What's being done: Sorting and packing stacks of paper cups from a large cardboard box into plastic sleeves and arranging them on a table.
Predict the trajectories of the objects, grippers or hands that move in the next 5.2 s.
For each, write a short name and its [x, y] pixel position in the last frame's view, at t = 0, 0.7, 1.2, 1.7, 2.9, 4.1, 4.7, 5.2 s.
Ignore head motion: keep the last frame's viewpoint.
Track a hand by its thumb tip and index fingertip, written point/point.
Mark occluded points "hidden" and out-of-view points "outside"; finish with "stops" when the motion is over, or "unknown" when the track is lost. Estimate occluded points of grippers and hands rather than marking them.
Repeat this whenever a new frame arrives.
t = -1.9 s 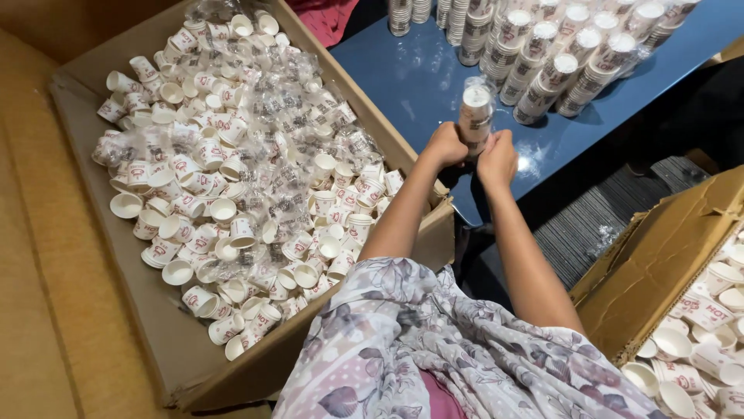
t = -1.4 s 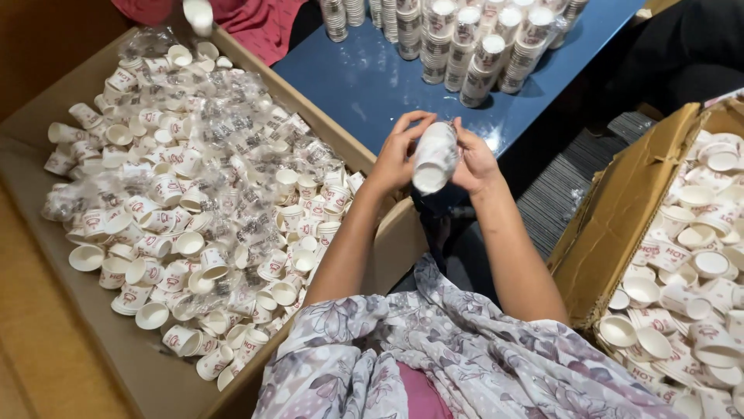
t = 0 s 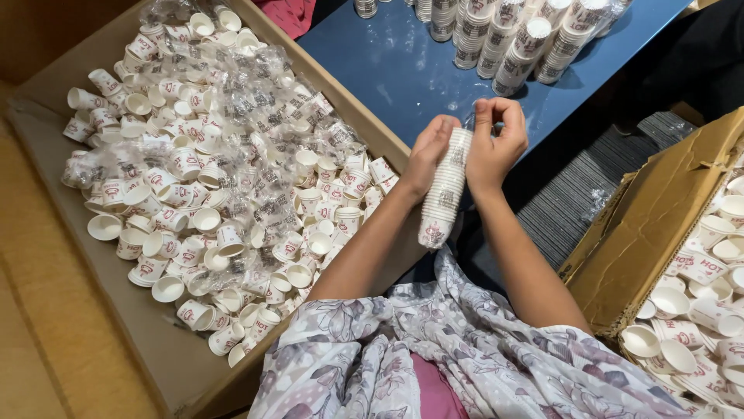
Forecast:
plastic-wrapped stack of paper cups: [446, 186] [440, 194] [434, 192] [434, 194] [563, 68] [449, 136] stops
large cardboard box of cups: [209, 198] [209, 198] [209, 198] [209, 198] [209, 198] [217, 245] [135, 194] [122, 129]
left hand: [447, 123]/[459, 131] [446, 119]/[455, 141] [421, 120]/[440, 110] [436, 111]/[449, 136] [421, 103]/[439, 103] [337, 226]/[332, 232] [306, 327]/[320, 269] [290, 269]/[308, 222]
right hand: [484, 99]/[486, 111] [508, 101]/[511, 103] [460, 115]/[469, 102] [469, 113]/[474, 96] [537, 101]/[581, 81] [375, 282]/[368, 242] [343, 280]/[341, 263] [319, 237]/[320, 221]

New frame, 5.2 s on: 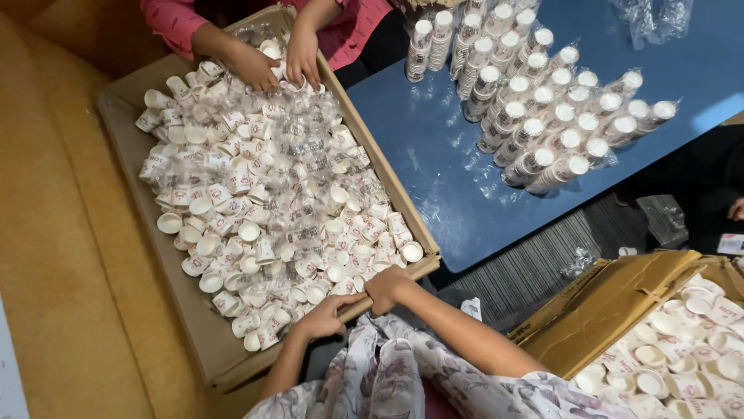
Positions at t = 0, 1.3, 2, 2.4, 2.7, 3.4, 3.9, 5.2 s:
large cardboard box of cups: [267, 204] [259, 316] stops
stack of white paper cups with red print: hidden [350, 276] [340, 271] [330, 280] [334, 274] [323, 267] [324, 272] [323, 283]
left hand: [342, 333]/[366, 295] [343, 289]/[338, 273] [333, 284]/[328, 265] [331, 285]/[326, 264] [328, 284]/[329, 264] [319, 276]/[318, 261] [317, 279]/[319, 263] [317, 277]/[332, 275]
right hand: [376, 319]/[378, 300] [366, 281]/[350, 258] [343, 274]/[342, 247] [334, 289]/[335, 261] [333, 290]/[336, 263] [361, 291]/[353, 277] [356, 277]/[343, 259] [369, 319]/[365, 300]

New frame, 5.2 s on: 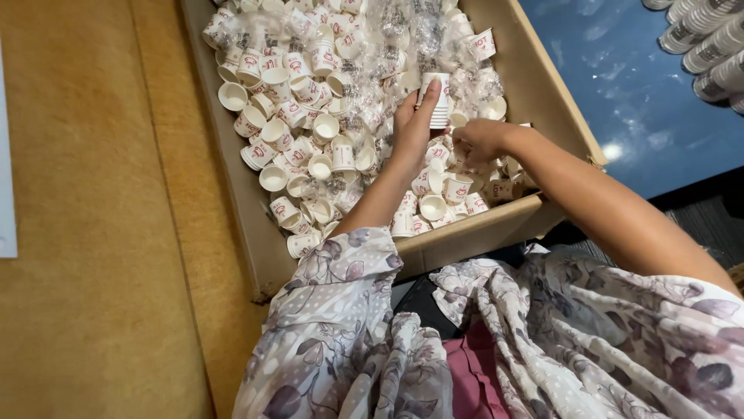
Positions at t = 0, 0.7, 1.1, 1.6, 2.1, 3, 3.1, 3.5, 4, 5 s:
stack of white paper cups with red print: [435, 100] [420, 136] [411, 125] [413, 126] [411, 128] [394, 128] [397, 130] [410, 136] [399, 132] [413, 137]
left hand: [435, 83]/[443, 96] [427, 134]/[424, 147] [407, 114]/[410, 125] [413, 116]/[410, 120] [407, 116]/[412, 118] [400, 116]/[399, 129] [398, 116]/[399, 130] [413, 120]/[418, 135] [402, 116]/[404, 131] [418, 125]/[421, 129]
right hand: [470, 168]/[464, 150] [434, 132]/[416, 115] [444, 168]/[442, 147] [439, 172]/[421, 137] [448, 93]/[423, 87] [435, 172]/[433, 167] [433, 142]/[436, 140] [428, 109]/[429, 111] [425, 167]/[418, 157] [441, 98]/[422, 74]

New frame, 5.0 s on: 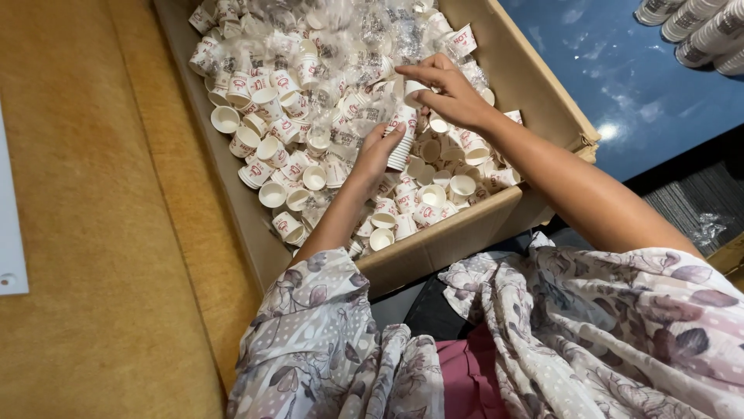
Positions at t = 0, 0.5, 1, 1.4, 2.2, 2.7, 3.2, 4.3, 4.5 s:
stack of white paper cups with red print: [400, 137] [393, 128] [395, 135] [400, 140] [392, 130] [389, 128] [393, 128] [383, 118] [383, 120]
left hand: [402, 125]/[407, 129] [391, 115]/[395, 116] [393, 115]/[400, 122] [402, 121]/[408, 127] [383, 111]/[394, 110] [392, 109]/[399, 118] [391, 110]/[399, 117] [374, 102]/[385, 104] [373, 104]/[387, 108]
right hand: [419, 97]/[398, 75] [407, 107]/[395, 87] [439, 170]/[431, 147] [453, 172]/[442, 161] [414, 47]/[409, 53] [399, 71]/[407, 111] [427, 147]/[415, 134] [408, 82]/[415, 84] [408, 145]/[410, 124]

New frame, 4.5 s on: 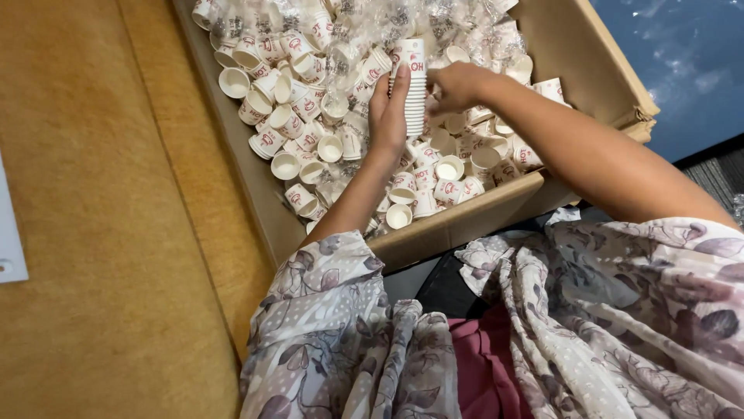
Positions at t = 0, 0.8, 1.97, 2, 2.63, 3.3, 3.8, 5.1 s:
stack of white paper cups with red print: [409, 87] [398, 81] [414, 85] [409, 79] [399, 78] [430, 98] [407, 74] [417, 71]
left hand: [400, 69]/[414, 74] [391, 67]/[405, 64] [419, 72]/[414, 60] [414, 69]/[409, 56] [393, 67]/[396, 54] [436, 87]/[429, 80] [404, 72]/[390, 49] [409, 70]/[394, 41]
right hand: [432, 117]/[435, 94] [429, 28]/[417, 38] [427, 48]/[412, 44] [424, 43]/[414, 41] [426, 177]/[421, 152] [442, 66]/[414, 52] [433, 133]/[433, 112] [434, 118]/[433, 110]

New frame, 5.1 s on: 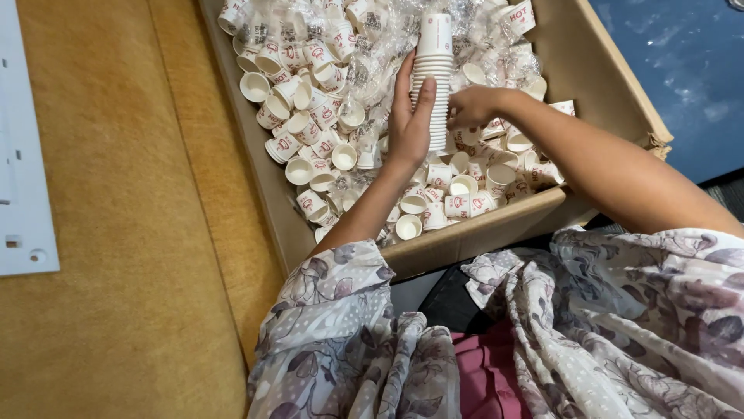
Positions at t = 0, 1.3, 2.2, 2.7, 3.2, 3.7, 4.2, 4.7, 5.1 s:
stack of white paper cups with red print: [432, 81] [440, 81] [441, 56] outside outside outside outside outside outside
clear plastic sleeve: hidden hidden hidden hidden hidden [436, 32] [548, 27] outside outside
left hand: [425, 80]/[411, 51] [440, 85]/[431, 70] [430, 95]/[400, 53] [439, 105]/[411, 78] [425, 107]/[398, 83] [413, 79]/[396, 69] [510, 80]/[502, 65] [626, 108]/[636, 110] [634, 127]/[635, 142]
right hand: [445, 128]/[444, 120] outside [441, 125]/[427, 70] [708, 87]/outside [718, 124]/outside [711, 126]/outside [710, 110]/outside outside outside

